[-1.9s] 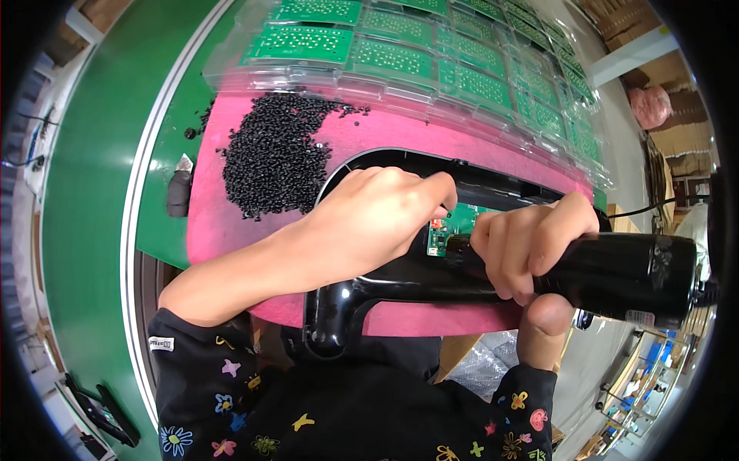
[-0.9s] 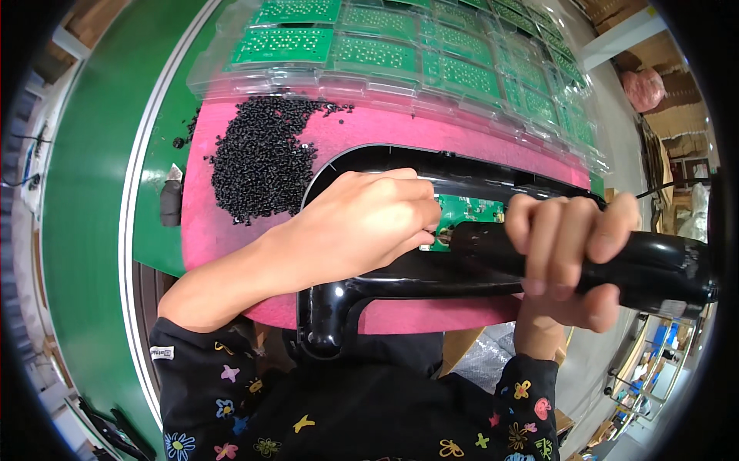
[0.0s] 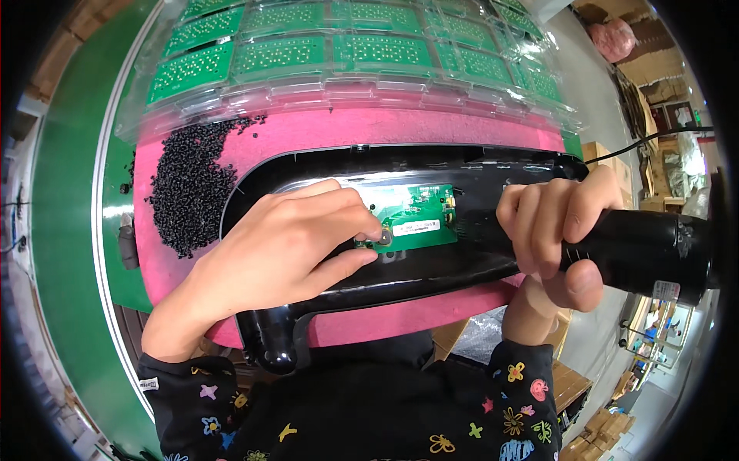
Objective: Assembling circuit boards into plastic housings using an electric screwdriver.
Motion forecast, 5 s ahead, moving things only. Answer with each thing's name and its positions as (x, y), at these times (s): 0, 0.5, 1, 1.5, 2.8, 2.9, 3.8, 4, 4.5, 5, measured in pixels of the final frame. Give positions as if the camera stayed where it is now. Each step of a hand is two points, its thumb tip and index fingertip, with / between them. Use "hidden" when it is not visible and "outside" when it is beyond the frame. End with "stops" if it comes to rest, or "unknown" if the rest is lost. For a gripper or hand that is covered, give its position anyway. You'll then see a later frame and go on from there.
black electric screwdriver: (589, 244) (589, 242) (587, 243) (586, 235) (551, 139) stops
black plastic housing with circuit board: (410, 236) (410, 236) (410, 236) (406, 231) hidden hidden hidden hidden (56, 332) (56, 332)
black plastic housing: hidden hidden hidden hidden (458, 365) (458, 365) (458, 365) (455, 373) (594, 344) (445, 260)
left hand: (362, 257)/(368, 236) (359, 262)/(367, 241) (361, 262)/(367, 241) (303, 174)/(313, 149) (33, 253)/(35, 236) (27, 281)/(26, 261) unknown
right hand: (574, 291)/(585, 210) (594, 270)/(593, 211) (593, 276)/(590, 217) (563, 283)/(563, 212) (612, 295)/(624, 303) (589, 300)/(596, 309) (434, 377)/(442, 373) (436, 382)/(447, 376) (580, 352)/(584, 353) (376, 329)/(389, 311)

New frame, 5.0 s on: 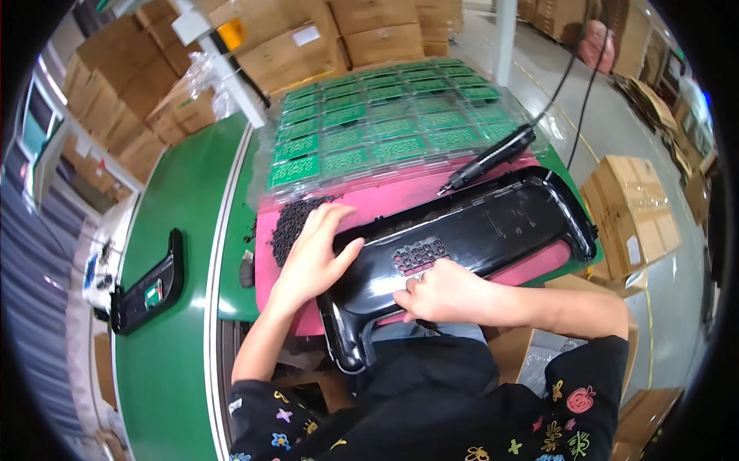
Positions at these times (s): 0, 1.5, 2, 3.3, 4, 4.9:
black electric screwdriver: (491, 158) (491, 158) (491, 158) (491, 158) (491, 158) (490, 140)
black plastic housing: (445, 248) (425, 247) stops
green circuit board: hidden (391, 190) (420, 259) (420, 233) (416, 232) (406, 225)
left hand: (358, 242)/(351, 210) (364, 218)/(361, 173) (387, 285)/(397, 237) (391, 266)/(395, 221) (394, 263)/(394, 222) (334, 207)/(332, 204)
right hand: (411, 308)/(419, 294) (427, 171)/(409, 157) (470, 284)/(464, 241) (465, 252)/(451, 212) (468, 251)/(451, 211) (490, 123)/(518, 96)

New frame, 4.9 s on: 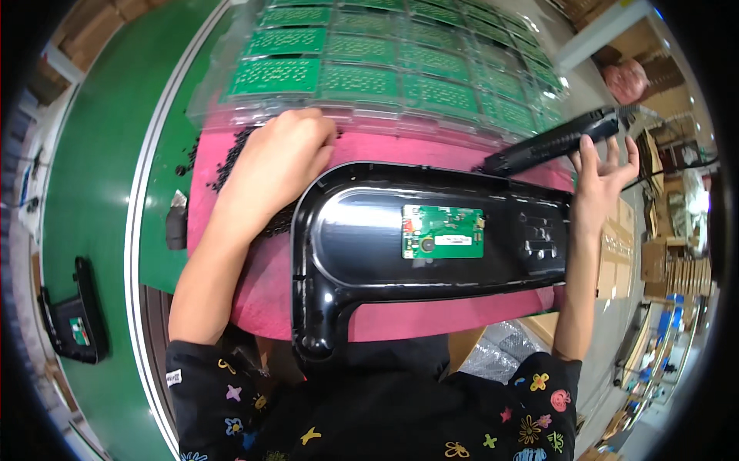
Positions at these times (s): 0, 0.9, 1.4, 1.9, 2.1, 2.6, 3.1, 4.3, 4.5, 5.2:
black electric screwdriver: (554, 143) (553, 210) (534, 198) (554, 212) (574, 215) (569, 200) (563, 182) (541, 223) (539, 229) (528, 218)
left hand: (326, 146)/(322, 140) (412, 235)/(409, 217) (403, 234)/(408, 209) (396, 225)/(404, 214) (397, 206)/(392, 193) (401, 247)/(402, 230) (398, 247)/(394, 233) (412, 230)/(406, 211) (411, 235)/(410, 215) (402, 195)/(390, 190)
right hand: (577, 137)/(615, 130) (635, 210)/(611, 174) (606, 185)/(569, 152) (636, 225)/(598, 175) (634, 231)/(608, 176) (603, 192)/(581, 154) (572, 187)/(539, 157) (616, 258)/(593, 201) (613, 285)/(590, 207) (575, 254)/(556, 181)

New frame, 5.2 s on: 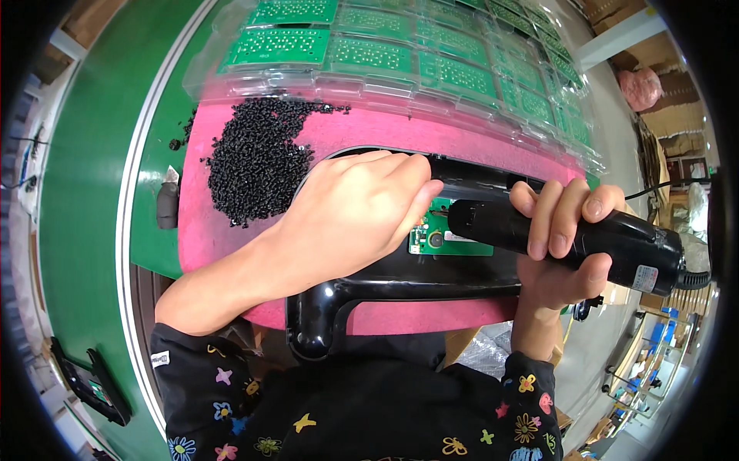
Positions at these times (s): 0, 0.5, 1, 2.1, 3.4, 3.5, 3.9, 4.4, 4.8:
black electric screwdriver: (560, 237) (544, 202) (555, 226) (560, 262) (556, 260) (567, 262) (592, 271) (605, 264) (608, 268)
left hand: (421, 188)/(408, 182) (412, 207)/(409, 193) (410, 220)/(405, 207) (424, 214)/(417, 207) (409, 237)/(406, 220) (412, 244)/(409, 227) (424, 257)/(439, 233) (421, 247)/(434, 225) (419, 245)/(434, 225)
right hand: (603, 289)/(594, 202) (521, 229)/(529, 147) (608, 239)/(581, 181) (587, 317)/(579, 235) (601, 291)/(573, 226) (636, 296)/(610, 238) (658, 329)/(654, 254) (683, 312)/(681, 252) (671, 327)/(670, 260)

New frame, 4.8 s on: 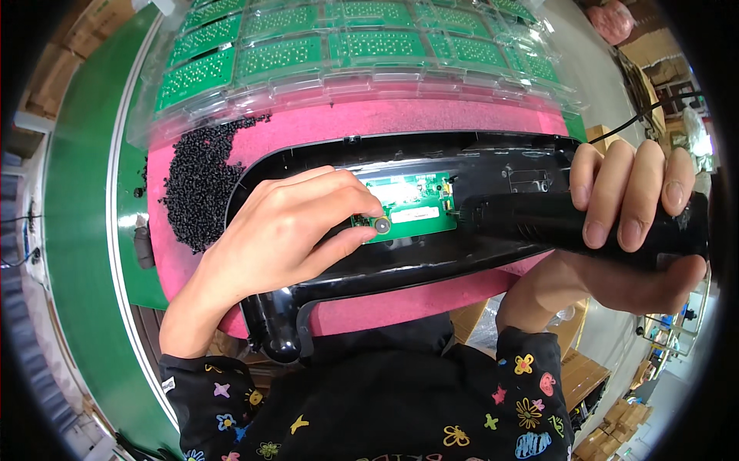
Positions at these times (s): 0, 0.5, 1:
black electric screwdriver: (589, 222) (589, 221) (550, 223)
right hand: (690, 295)/(676, 198) (693, 287)/(667, 187) (692, 254)/(665, 186)

